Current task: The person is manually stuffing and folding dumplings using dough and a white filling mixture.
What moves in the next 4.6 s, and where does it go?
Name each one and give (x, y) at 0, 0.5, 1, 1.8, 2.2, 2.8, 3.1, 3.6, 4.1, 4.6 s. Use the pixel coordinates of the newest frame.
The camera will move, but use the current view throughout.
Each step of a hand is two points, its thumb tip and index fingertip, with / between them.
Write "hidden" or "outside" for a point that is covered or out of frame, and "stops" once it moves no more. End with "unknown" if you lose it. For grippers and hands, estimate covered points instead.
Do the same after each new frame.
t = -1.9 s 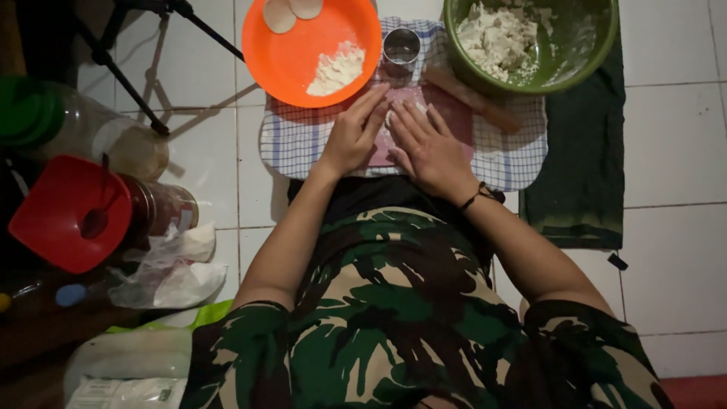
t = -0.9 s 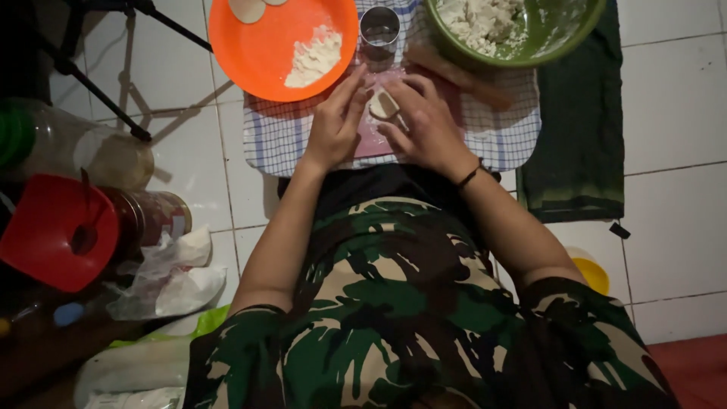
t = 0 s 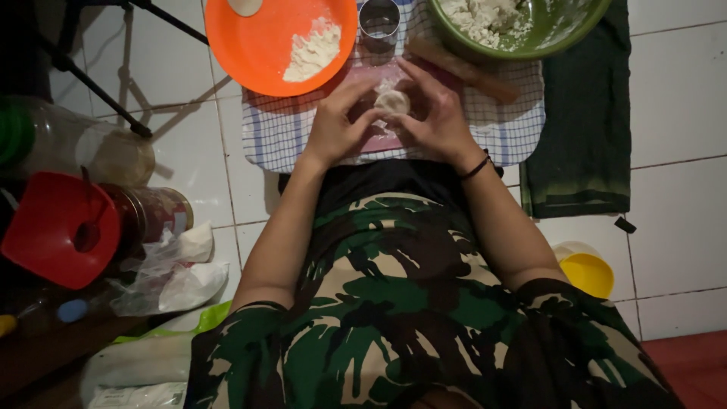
small round piece of dough: (392, 105) (388, 107) (392, 89) (376, 101) (261, 72) (273, 69) (272, 68) (271, 67) (273, 68) (267, 61)
left hand: (382, 115)/(381, 79) (383, 114)/(379, 109) (378, 104)/(375, 80) (358, 112)/(361, 98) (256, 82)/(250, 76) (272, 79)/(266, 75) (274, 79)/(265, 75) (272, 78)/(263, 73) (275, 80)/(265, 75) (267, 70)/(262, 67)
right hand: (390, 123)/(396, 59) (399, 108)/(395, 106) (406, 99)/(404, 79) (395, 94)/(389, 87) (326, 101)/(312, 62) (306, 97)/(308, 58) (315, 98)/(311, 61) (310, 98)/(307, 69) (388, 21)/(347, 46) (387, 138)/(381, 93)

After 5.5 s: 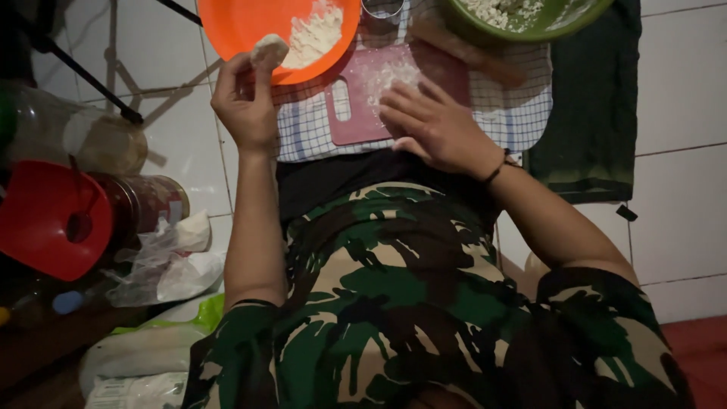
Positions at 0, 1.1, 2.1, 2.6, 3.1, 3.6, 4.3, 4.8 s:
small round piece of dough: (269, 51) (270, 48) (272, 50) (273, 53) (273, 54) (319, 60) (412, 88) (400, 73)
left hand: (269, 61)/(260, 57) (271, 58)/(262, 53) (273, 61)/(264, 56) (272, 65)/(264, 60) (272, 65)/(264, 61) (325, 70)/(314, 57) (416, 95)/(413, 82) (395, 76)/(398, 63)
right hand: (393, 147)/(378, 107) (374, 127)/(369, 82) (390, 149)/(382, 111) (316, 102)/(311, 47) (323, 85)/(304, 45) (417, 39)/(366, 56) (410, 89)/(417, 78) (397, 95)/(402, 54)

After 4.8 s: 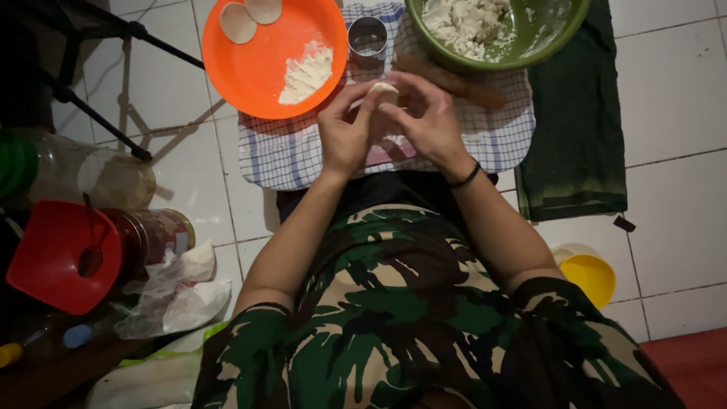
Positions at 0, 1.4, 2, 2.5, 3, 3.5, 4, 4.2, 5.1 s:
left hand: (379, 96)/(381, 84) (384, 103)/(373, 66) (383, 103)/(381, 79) (384, 104)/(378, 85) (381, 109)/(379, 91) (392, 103)/(387, 79) (388, 99)/(381, 68) (385, 97)/(378, 73) (383, 85)/(382, 76)
right hand: (383, 113)/(385, 76) (397, 95)/(398, 76) (395, 95)/(394, 81) (389, 93)/(392, 81) (388, 97)/(392, 87) (397, 92)/(401, 82) (395, 91)/(398, 79) stops

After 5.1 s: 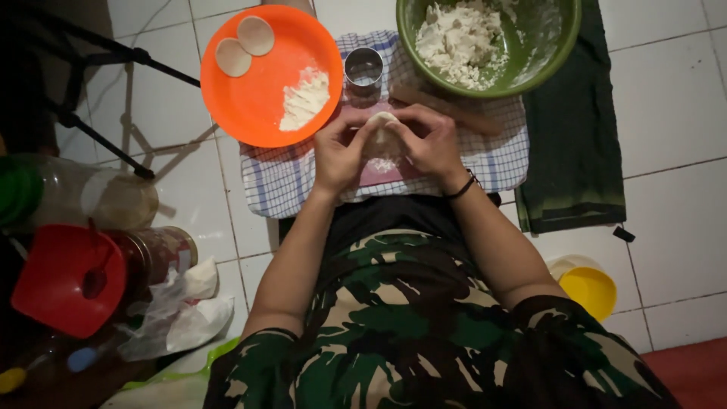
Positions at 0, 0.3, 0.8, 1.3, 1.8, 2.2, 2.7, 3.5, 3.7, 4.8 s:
left hand: (377, 121)/(375, 113) (378, 124)/(376, 115) (385, 130)/(377, 114) (387, 137)/(381, 122) (382, 128)/(375, 111) (382, 134)/(374, 120) (373, 124)/(371, 119) (377, 119)/(373, 108) (372, 120)/(371, 103) (377, 129)/(374, 121)
right hand: (385, 125)/(386, 116) (383, 130)/(386, 125) (387, 121)/(388, 115) (388, 125)/(391, 123) (386, 120)/(383, 110) (389, 126)/(391, 120) (386, 129)/(387, 126) (382, 123)/(384, 116) (387, 122)/(388, 113) (382, 133)/(386, 131)

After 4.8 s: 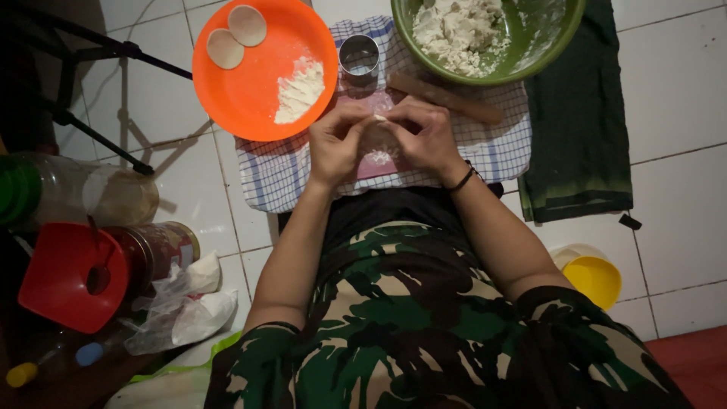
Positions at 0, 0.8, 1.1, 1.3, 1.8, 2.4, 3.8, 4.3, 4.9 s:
small round piece of dough: (379, 119) (385, 117) (379, 105) (376, 99) (371, 106) (380, 111) stops
left hand: (376, 119)/(372, 111) (384, 125)/(381, 114) (368, 113)/(368, 104) (364, 109)/(363, 100) (372, 110)/(363, 99) (381, 114)/(374, 103) (372, 110)/(365, 101) (379, 114)/(374, 93) (378, 114)/(373, 99)
right hand: (381, 123)/(384, 121) (386, 114)/(385, 109) (386, 115)/(389, 77) (386, 117)/(394, 74) (375, 118)/(384, 85) (383, 113)/(384, 106) (375, 120)/(379, 94) (386, 109)/(386, 94) (375, 119)/(376, 95)

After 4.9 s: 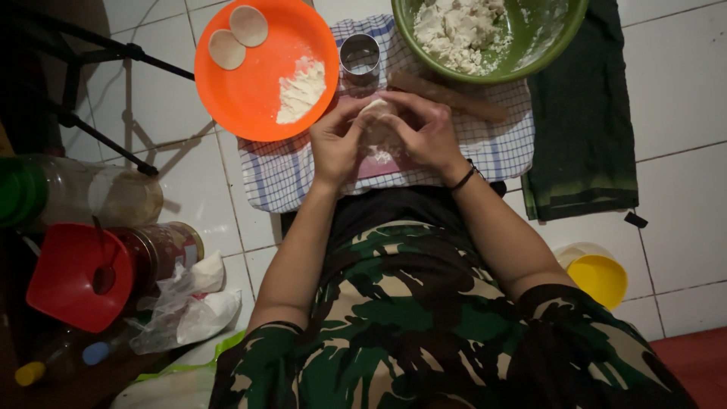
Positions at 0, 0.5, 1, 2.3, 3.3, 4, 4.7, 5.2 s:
left hand: (378, 112)/(373, 98) (381, 114)/(379, 99) (384, 119)/(380, 114) (375, 118)/(372, 102) (376, 116)/(363, 98) (378, 111)/(368, 102) (381, 114)/(369, 99) (384, 117)/(370, 94)
right hand: (375, 117)/(376, 94) (377, 117)/(382, 87) (387, 119)/(387, 117) (386, 123)/(387, 88) (370, 128)/(372, 90) (370, 129)/(372, 93) (371, 134)/(366, 92) (377, 129)/(369, 89)

